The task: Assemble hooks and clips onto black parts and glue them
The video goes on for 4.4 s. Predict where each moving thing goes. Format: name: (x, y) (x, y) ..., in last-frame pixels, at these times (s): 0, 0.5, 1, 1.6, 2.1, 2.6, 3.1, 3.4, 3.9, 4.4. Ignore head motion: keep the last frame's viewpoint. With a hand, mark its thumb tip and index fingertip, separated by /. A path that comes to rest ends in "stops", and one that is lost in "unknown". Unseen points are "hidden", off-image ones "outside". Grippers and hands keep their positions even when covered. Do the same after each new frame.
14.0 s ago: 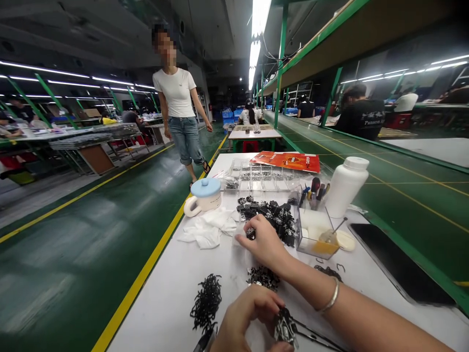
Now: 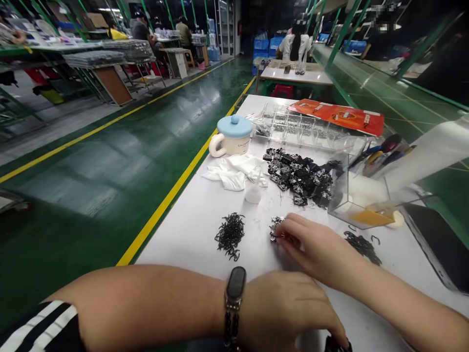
stack of black parts with metal clips: (337, 345) (335, 351) outside (341, 350) (337, 312) (341, 301) (332, 287) outside outside (344, 340)
left hand: outside/(343, 351) outside outside/(343, 348) outside/(344, 343) (348, 339)/(338, 304) (344, 330)/(342, 291) (337, 313)/(330, 281) outside outside outside/(350, 334)
right hand: (284, 237)/(280, 239) (250, 219)/(253, 219) (271, 225)/(268, 227) (266, 227)/(272, 230) (324, 237)/(330, 245) (335, 254)/(338, 266) (319, 233)/(324, 241) (258, 231)/(260, 234) (311, 247)/(310, 247) (314, 237)/(312, 243)

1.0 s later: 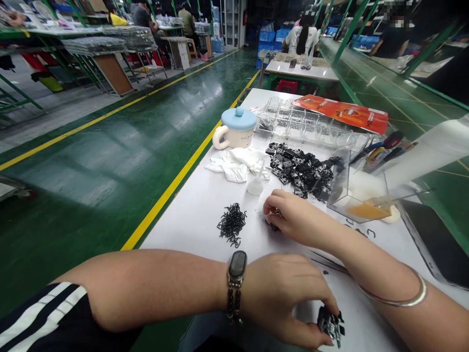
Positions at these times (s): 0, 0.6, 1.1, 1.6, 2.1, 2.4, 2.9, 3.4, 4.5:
stack of black parts with metal clips: (331, 325) (332, 323) (331, 290) (334, 280) (327, 269) (342, 332) (332, 327) (335, 313) (325, 270)
left hand: (342, 351)/(334, 322) (340, 346)/(334, 317) (338, 312)/(331, 283) (335, 305)/(336, 271) (330, 291)/(325, 264) outside/(351, 329) outside/(342, 329) (341, 339)/(341, 308) (326, 289)/(329, 264)
right hand: (271, 215)/(268, 217) (266, 217)/(272, 220) (322, 223)/(327, 232) (331, 241)/(333, 252) (317, 222)/(321, 230) (259, 219)/(261, 222) (309, 236)/(307, 235) (312, 226)/(310, 232) (322, 239)/(319, 236)

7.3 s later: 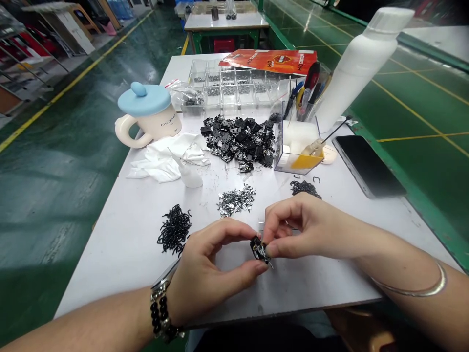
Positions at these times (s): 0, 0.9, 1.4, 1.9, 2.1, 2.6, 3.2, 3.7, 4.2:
stack of black parts with metal clips: (260, 250) (260, 241) (257, 236) (255, 236) (255, 235) (255, 235) (253, 232) (252, 235) (247, 229)
left hand: (257, 268)/(256, 238) (259, 256)/(259, 231) (257, 250)/(254, 227) (256, 250)/(250, 227) (255, 250)/(252, 225) (255, 249)/(252, 224) (253, 247)/(249, 223) (253, 251)/(248, 224) (248, 242)/(246, 217)
right hand: (265, 257)/(267, 253) (270, 239)/(273, 251) (261, 236)/(268, 243) (258, 243)/(265, 241) (258, 244)/(263, 239) (259, 241)/(261, 236) (257, 232)/(258, 232) (255, 234)/(256, 234) (259, 235)/(258, 240)

